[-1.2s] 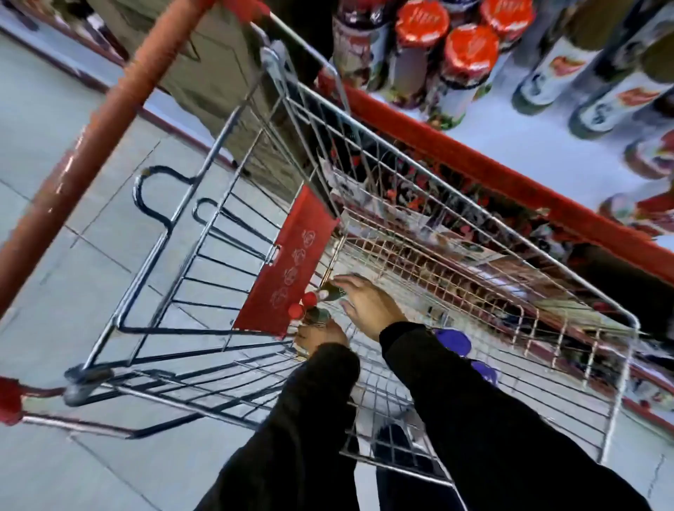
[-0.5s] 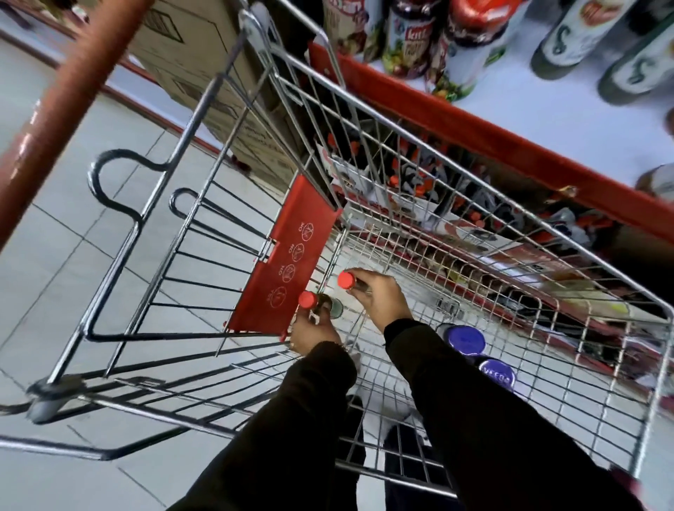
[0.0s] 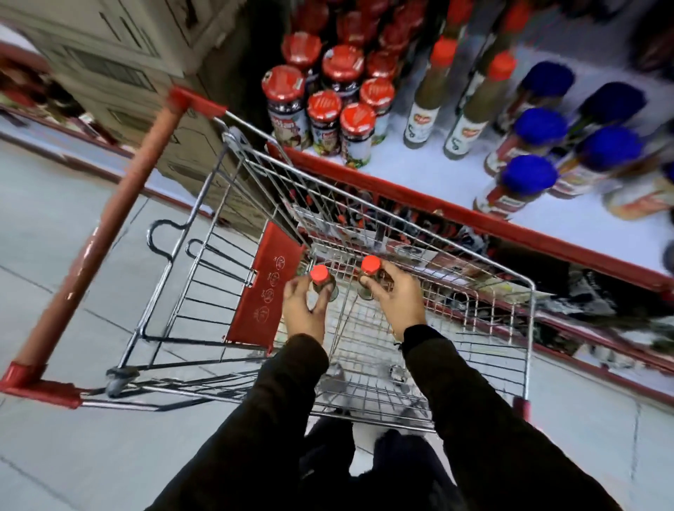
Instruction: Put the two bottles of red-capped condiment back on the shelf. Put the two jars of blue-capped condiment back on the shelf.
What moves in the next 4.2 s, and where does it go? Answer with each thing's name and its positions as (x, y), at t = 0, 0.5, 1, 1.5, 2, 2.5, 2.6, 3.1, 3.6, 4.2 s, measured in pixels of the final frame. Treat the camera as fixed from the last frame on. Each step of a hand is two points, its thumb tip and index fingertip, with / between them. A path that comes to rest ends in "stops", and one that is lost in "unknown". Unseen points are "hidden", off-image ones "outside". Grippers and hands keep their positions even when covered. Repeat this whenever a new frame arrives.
red-capped green sauce bottle: (324, 283) (370, 195) (409, 143) (406, 145) stops
red-capped green sauce bottle: (370, 277) (426, 199) (459, 154) (456, 158) stops
blue-capped jar with dark label: (410, 332) (410, 332) (410, 332) (410, 332) (410, 332) (410, 332) (412, 332) (409, 332) (453, 312) (618, 218)
blue-capped jar with orange label: (436, 352) (436, 352) (436, 352) (436, 352) (436, 352) (436, 352) (436, 353) (448, 348) (522, 330) outside
left hand: (327, 290)/(317, 282) (384, 195)/(371, 173) (424, 134)/(415, 112) (420, 139)/(405, 118) (418, 263)/(417, 232) (406, 343)/(406, 317) (404, 345)/(404, 315) (414, 346)/(408, 323) (463, 334)/(445, 298) (635, 245)/(615, 199)
right hand: (361, 279)/(370, 262) (427, 189)/(446, 170) (461, 141)/(473, 134) (453, 159)/(471, 141) (450, 285)/(463, 259) (444, 373)/(445, 345) (440, 373)/(440, 345) (441, 366)/(449, 338) (502, 350)/(523, 317) (663, 256)/outside

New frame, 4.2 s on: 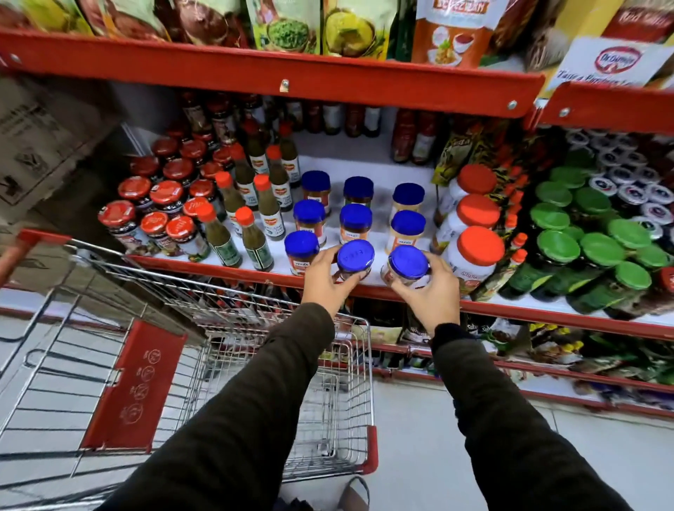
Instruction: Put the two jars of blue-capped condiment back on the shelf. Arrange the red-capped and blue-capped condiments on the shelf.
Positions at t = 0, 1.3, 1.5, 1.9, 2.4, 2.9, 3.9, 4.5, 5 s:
left hand: (365, 276)/(348, 249) (216, 227)/(191, 209) (222, 222)/(206, 219) (212, 232)/(212, 217) (215, 228)/(209, 220) (215, 232)/(212, 221) (320, 250)/(333, 242) unknown
right hand: (388, 280)/(411, 258) (236, 235)/(265, 213) (232, 229)/(253, 220) (242, 234)/(250, 222) (241, 233)/(251, 221) (244, 236)/(253, 226) (368, 241)/(378, 233) unknown

